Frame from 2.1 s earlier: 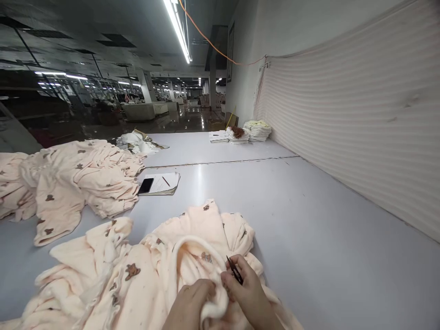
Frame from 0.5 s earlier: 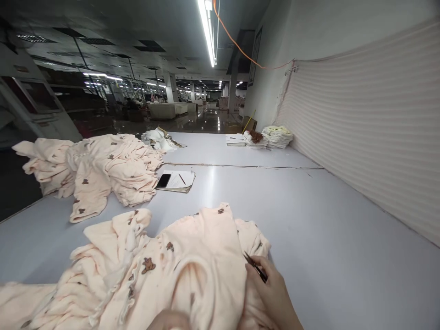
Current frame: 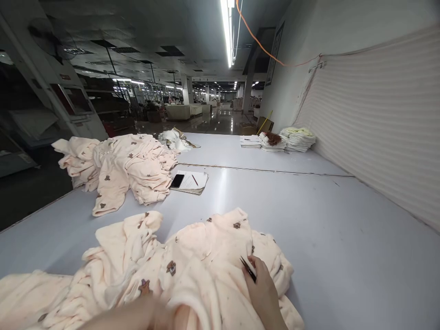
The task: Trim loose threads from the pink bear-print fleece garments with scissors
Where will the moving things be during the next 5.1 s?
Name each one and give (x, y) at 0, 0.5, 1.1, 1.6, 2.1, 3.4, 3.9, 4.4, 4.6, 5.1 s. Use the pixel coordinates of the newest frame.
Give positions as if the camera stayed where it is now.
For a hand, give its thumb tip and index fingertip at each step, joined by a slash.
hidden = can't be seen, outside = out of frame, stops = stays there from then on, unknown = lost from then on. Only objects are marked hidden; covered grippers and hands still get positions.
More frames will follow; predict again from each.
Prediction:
black thread snips: (248, 270) (245, 261) (214, 243) (240, 219) hidden (255, 241) (222, 251) (216, 248) stops
pink bear-print fleece garment: (210, 273) (218, 258) (218, 254) (220, 250) (226, 249) (222, 262) (216, 269) (219, 265) stops
left hand: (177, 304)/(174, 314) (216, 250)/(213, 254) (211, 232)/(203, 236) (206, 226)/(206, 234) (235, 250)/(237, 247) unknown
right hand: (247, 266)/(247, 258) (245, 259)/(244, 251) (216, 242)/(213, 247) (237, 221)/(237, 218) unknown

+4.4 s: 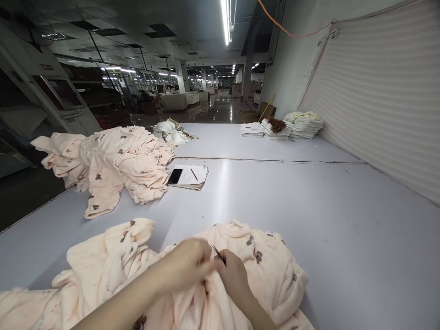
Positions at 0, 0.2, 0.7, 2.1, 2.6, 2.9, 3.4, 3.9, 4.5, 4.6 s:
black thread snips: (219, 255) (220, 255) (221, 258) (254, 286) (262, 243) (266, 254) (272, 273) (270, 270) (265, 270) (264, 270)
pink bear-print fleece garment: (223, 280) (225, 276) (225, 276) (231, 269) (230, 269) (231, 270) (237, 270) (236, 271) stops
left hand: (213, 259)/(206, 270) (207, 270)/(208, 266) (203, 259)/(203, 272) (234, 270)/(233, 251) unknown
right hand: (220, 257)/(218, 265) (220, 256)/(217, 265) (218, 263)/(217, 262) (247, 281)/(243, 290) (255, 244)/(257, 246) (261, 249)/(259, 253) (266, 270)/(259, 263) (266, 270)/(259, 262) (269, 274)/(260, 263) (269, 275)/(260, 264)

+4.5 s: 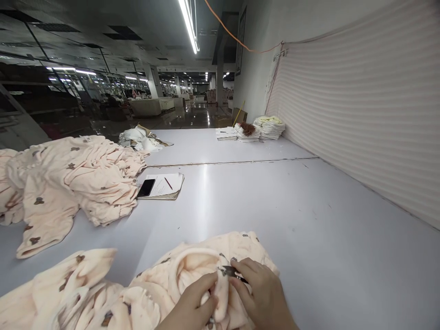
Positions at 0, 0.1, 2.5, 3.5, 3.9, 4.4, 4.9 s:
black thread snips: (234, 273) (234, 273) outside (247, 299) (219, 319) (216, 319) (232, 329)
pink bear-print fleece garment: (205, 284) (206, 285) (194, 317) (194, 326) (181, 327) (184, 323) (185, 319)
left hand: (216, 297)/(226, 289) (218, 299)/(229, 279) (235, 320)/(234, 316) (211, 307)/(211, 309) (197, 314)/(190, 311) (206, 319)/(196, 306) (198, 297)/(206, 288)
right hand: (238, 276)/(230, 267) (238, 277)/(230, 267) outside (251, 308)/(241, 292) (224, 326)/(213, 310) (219, 325)/(209, 314) (222, 324)/(222, 324)

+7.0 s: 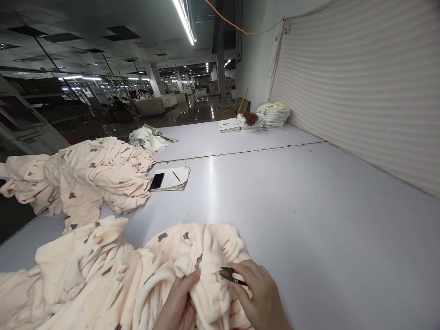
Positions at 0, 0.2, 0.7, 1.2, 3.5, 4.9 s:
black thread snips: (232, 276) (228, 277) (236, 276) (229, 277) (231, 269) outside
pink bear-print fleece garment: (192, 275) (192, 274) (191, 275) (190, 276) (193, 260) outside
left hand: (201, 266)/(194, 252) (202, 267)/(196, 251) (201, 267)/(195, 252) (203, 271)/(205, 253) (220, 269)/(223, 259) outside
right hand: (236, 283)/(229, 270) (231, 280)/(223, 271) (234, 279)/(228, 271) (229, 283)/(221, 270) (225, 268)/(222, 265) outside

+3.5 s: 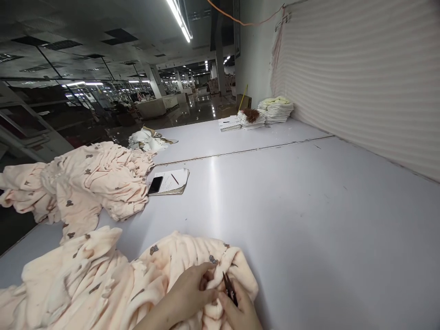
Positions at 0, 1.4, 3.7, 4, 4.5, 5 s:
black thread snips: (230, 289) outside outside outside outside outside
pink bear-print fleece garment: (186, 280) outside outside outside outside outside
left hand: (216, 291)/(219, 278) outside outside outside unknown
right hand: (222, 289)/(219, 284) outside outside unknown

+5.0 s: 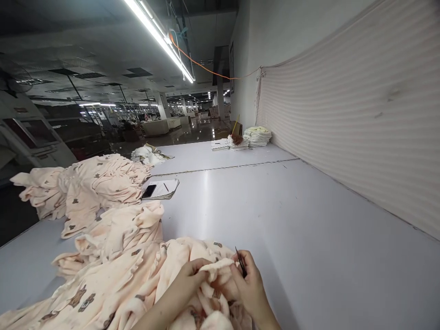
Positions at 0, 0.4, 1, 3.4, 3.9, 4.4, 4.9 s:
black thread snips: (241, 262) (223, 274) (221, 275) (208, 290) (222, 281) (255, 274) (237, 286)
pink bear-print fleece garment: (179, 286) (178, 279) (173, 283) hidden (179, 287) (188, 275) (189, 272)
left hand: (212, 274)/(215, 273) (202, 269)/(206, 268) (206, 270)/(210, 268) unknown
right hand: (231, 263)/(231, 260) (220, 277)/(216, 265) (218, 275)/(213, 268) (207, 289)/(202, 284) (219, 277)/(218, 278) (245, 271)/(245, 271) (231, 283)/(235, 270)

